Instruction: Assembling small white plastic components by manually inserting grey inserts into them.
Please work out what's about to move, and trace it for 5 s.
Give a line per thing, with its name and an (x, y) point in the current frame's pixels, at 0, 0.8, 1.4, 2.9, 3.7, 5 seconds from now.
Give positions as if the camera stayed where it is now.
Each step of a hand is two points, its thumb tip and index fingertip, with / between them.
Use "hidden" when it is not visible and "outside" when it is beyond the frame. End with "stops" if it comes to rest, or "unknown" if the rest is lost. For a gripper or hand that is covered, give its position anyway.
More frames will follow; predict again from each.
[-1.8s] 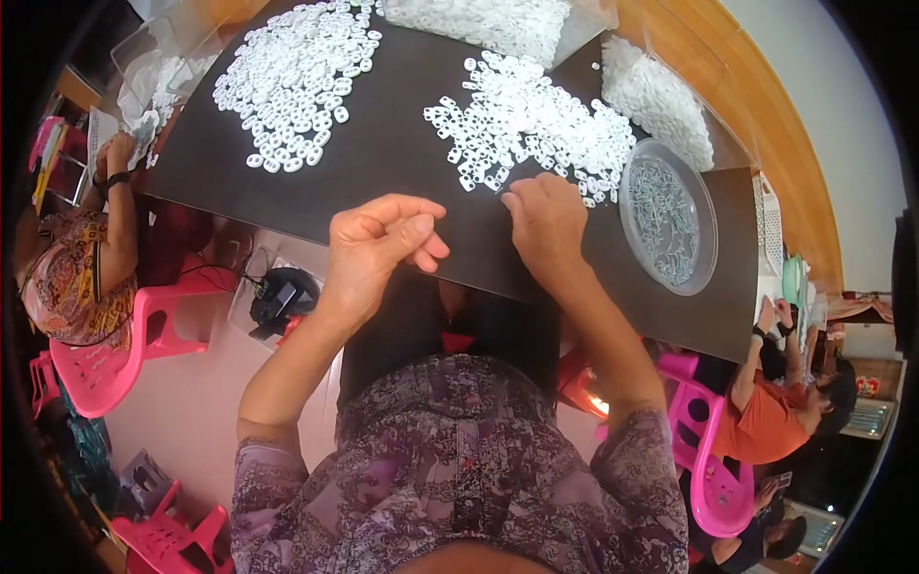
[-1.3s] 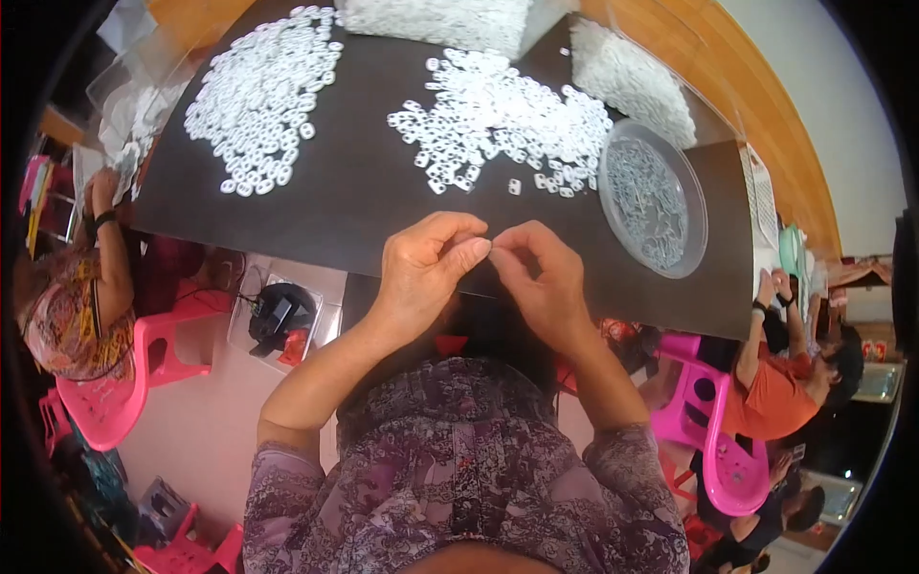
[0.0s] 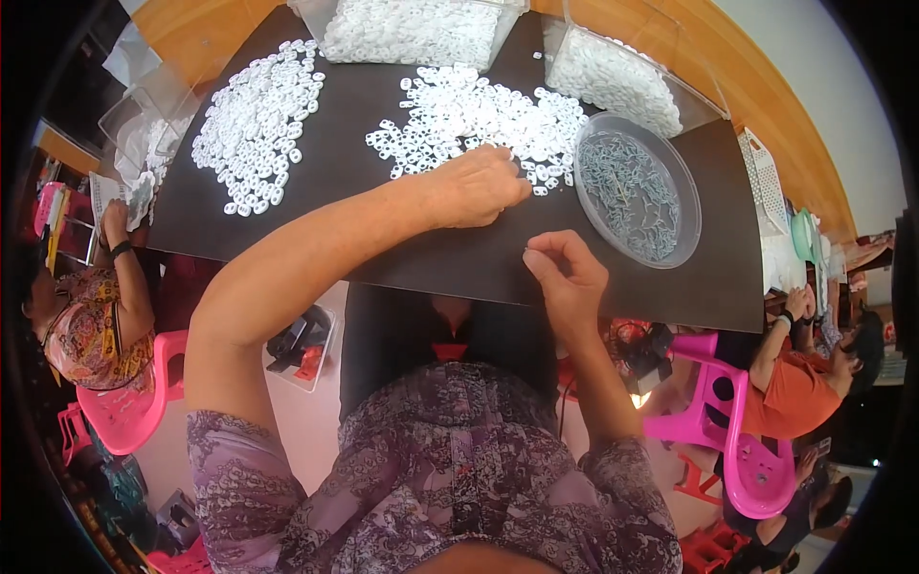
small white plastic buckle insert: hidden (451, 252) (444, 258) (411, 247) (409, 243) (425, 255)
small grey metal pin: hidden (462, 252) (453, 255) hidden (418, 240) (432, 254)
left hand: (498, 197)/(500, 198) (448, 247)/(454, 249) (438, 256)/(438, 257) (410, 252)/(415, 250) (403, 239)/(410, 236) (418, 248)/(426, 244)

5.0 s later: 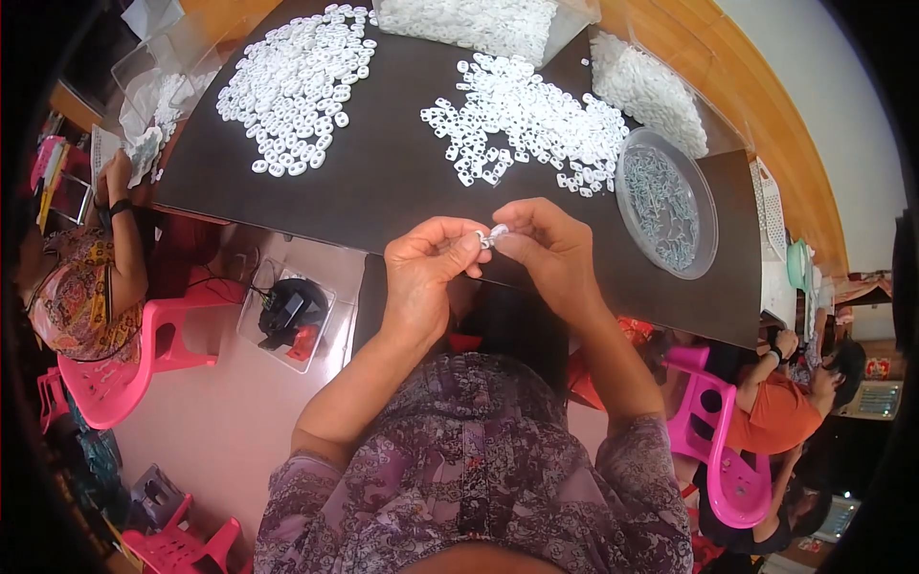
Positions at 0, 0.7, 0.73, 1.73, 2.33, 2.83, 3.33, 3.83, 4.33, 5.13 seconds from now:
white oval plastic shell: (498, 231) (502, 236) (501, 237) (484, 242) (486, 240) (491, 242) (488, 249) (480, 244) (476, 245) (465, 241)
small grey metal pin: (490, 240) (487, 240) (486, 241) hidden hidden hidden (487, 250) (480, 246) (476, 245) (465, 241)
left hand: (477, 232)/(484, 229) (473, 239)/(479, 227) (472, 240)/(478, 226) (473, 248)/(475, 231) (475, 241)/(479, 225) (479, 238)/(483, 226) (479, 252)/(483, 230) (468, 246)/(474, 227) (465, 252)/(468, 225) (447, 243)/(456, 228)
right hand: (504, 239)/(500, 222) (506, 241)/(502, 221) (506, 241)/(501, 220) (497, 243)/(490, 230) (493, 252)/(490, 234) (494, 258)/(498, 231) (489, 264)/(498, 238) (482, 260)/(490, 237) (479, 260)/(485, 233) (471, 254)/(475, 227)

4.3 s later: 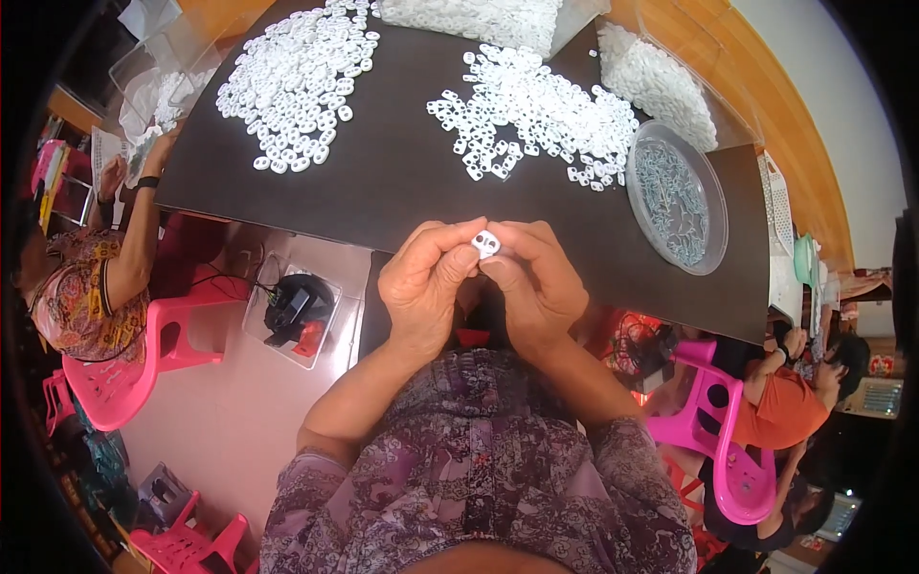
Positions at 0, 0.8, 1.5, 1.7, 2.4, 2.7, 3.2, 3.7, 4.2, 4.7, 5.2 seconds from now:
small white plastic buckle insert: (485, 245) (474, 240) (469, 245) (469, 241) (608, 179) (722, 102) hidden hidden hidden hidden hidden
white oval plastic shell: (485, 243) (474, 238) (469, 243) (469, 240) (608, 179) (722, 102) hidden hidden hidden hidden hidden
small white plastic buckle insert: hidden hidden hidden hidden hidden hidden hidden hidden hidden (554, 161) (505, 217)
left hand: (474, 250)/(476, 222) (456, 242)/(464, 226) (456, 242)/(459, 230) (459, 237)/(459, 228) (475, 248)/(520, 231) (538, 419)/(603, 384) (507, 345)/(568, 361) (413, 332)/(498, 386) (449, 207)/(481, 263) (503, 218)/(508, 207) (501, 211)/(504, 208)
right hand: (489, 258)/(495, 230) (480, 252)/(484, 224) (466, 252)/(478, 226) (468, 248)/(478, 225) (612, 193)/(617, 178) (725, 106)/(728, 97) (710, 75)/(716, 75) (593, 149)/(589, 138) (568, 154)/(573, 149) (563, 169)/(570, 169) (518, 222)/(518, 216)

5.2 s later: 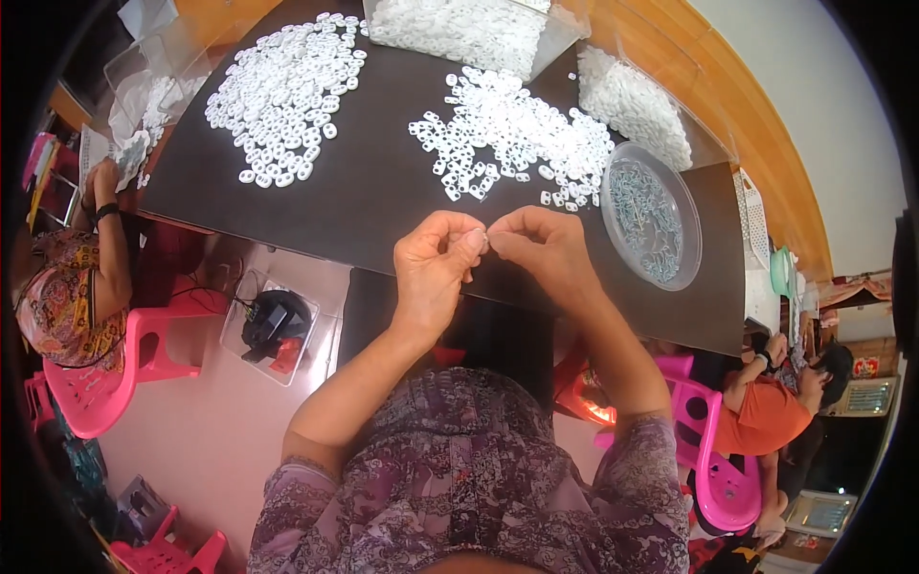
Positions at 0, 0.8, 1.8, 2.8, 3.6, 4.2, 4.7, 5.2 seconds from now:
small white plastic buckle insert: (482, 237) (466, 238) (460, 239) (461, 248) (460, 249) (452, 241) (455, 241) (459, 235)
left hand: (479, 231)/(482, 227) (461, 231)/(465, 235) (455, 231)/(460, 232) (464, 249)/(468, 246) (458, 249)/(457, 248) (451, 243)/(459, 237) (453, 245)/(461, 240) (457, 235)/(464, 230)
right hand: (495, 241)/(495, 236) (491, 200)/(495, 200) (500, 214)/(504, 210) (482, 250)/(485, 236) (474, 251)/(477, 236) (469, 242)/(465, 233) (472, 236)/(471, 238) (552, 176)/(555, 171)

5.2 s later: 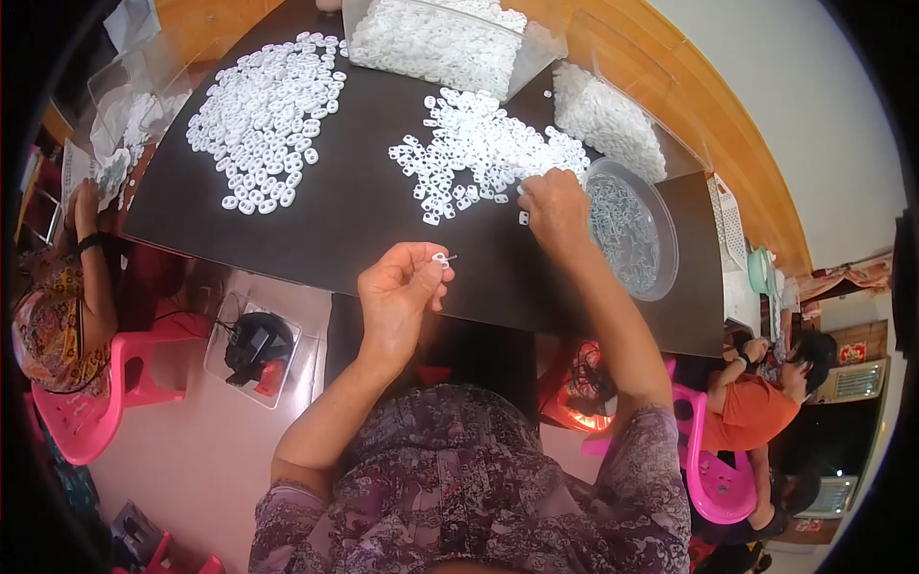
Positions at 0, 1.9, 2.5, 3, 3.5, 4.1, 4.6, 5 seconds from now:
small white plastic buckle insert: (439, 260) (424, 260) (423, 264) (428, 262) (433, 257) (440, 262) (436, 272) (432, 280)
white oval plastic shell: hidden (443, 246) (438, 253) (436, 254) (436, 254) (441, 260) (436, 269) (432, 278)
small grey metal pin: (451, 258) (434, 260) (432, 264) hidden hidden (441, 262) (436, 271) (432, 278)
left hand: (437, 260)/(444, 255) (428, 263)/(431, 255) (427, 263)/(430, 257) (434, 266)/(432, 243) (431, 263)/(431, 236) (429, 263)/(434, 241) (424, 273)/(428, 249) (417, 277)/(426, 267)
right hand: (527, 195)/(530, 190) (454, 248)/(447, 237) (446, 256)/(440, 246) (448, 256)/(440, 250) (449, 267)/(442, 248) (447, 275)/(444, 247) (443, 283)/(441, 255) (432, 290)/(440, 265)

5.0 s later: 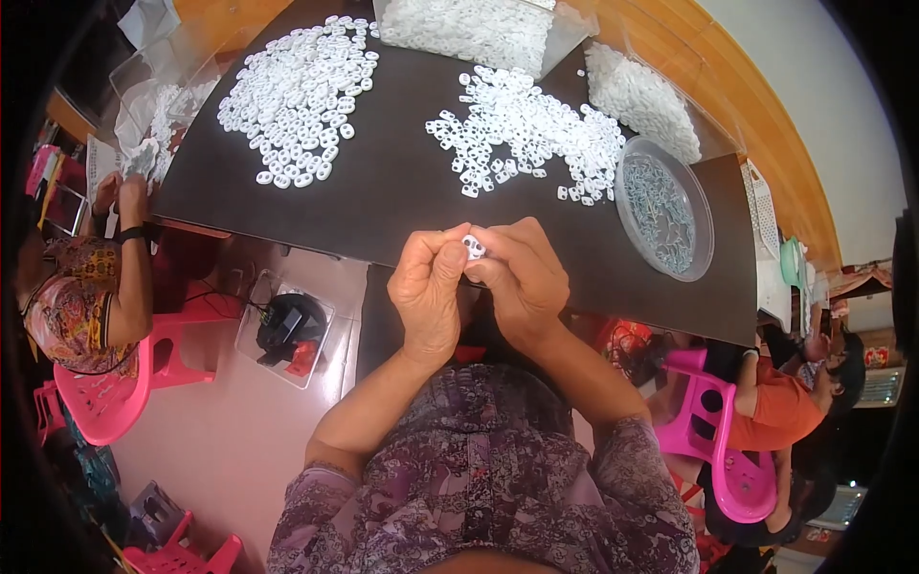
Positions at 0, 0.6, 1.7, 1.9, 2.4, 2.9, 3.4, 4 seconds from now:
small white plastic buckle insert: (472, 248) (462, 250) (670, 120) (700, 96) hidden hidden hidden hidden
white oval plastic shell: (472, 247) (462, 249) (670, 120) (700, 96) hidden hidden hidden hidden
small white plastic buckle insert: hidden hidden hidden hidden hidden hidden (538, 228) (511, 227)
left hand: (458, 245)/(466, 235) (447, 249)/(454, 241) outside (458, 506)/(448, 441) (557, 223)/(571, 205) (549, 200)/(556, 199) (541, 210)/(537, 220) (510, 219)/(515, 218)
right hand: (472, 259)/(481, 233) (467, 259)/(470, 234) (666, 133)/(673, 121) (700, 106)/(706, 96) (689, 83)/(692, 88) (669, 118)/(669, 114) (551, 227)/(547, 220) (574, 197)/(577, 186)

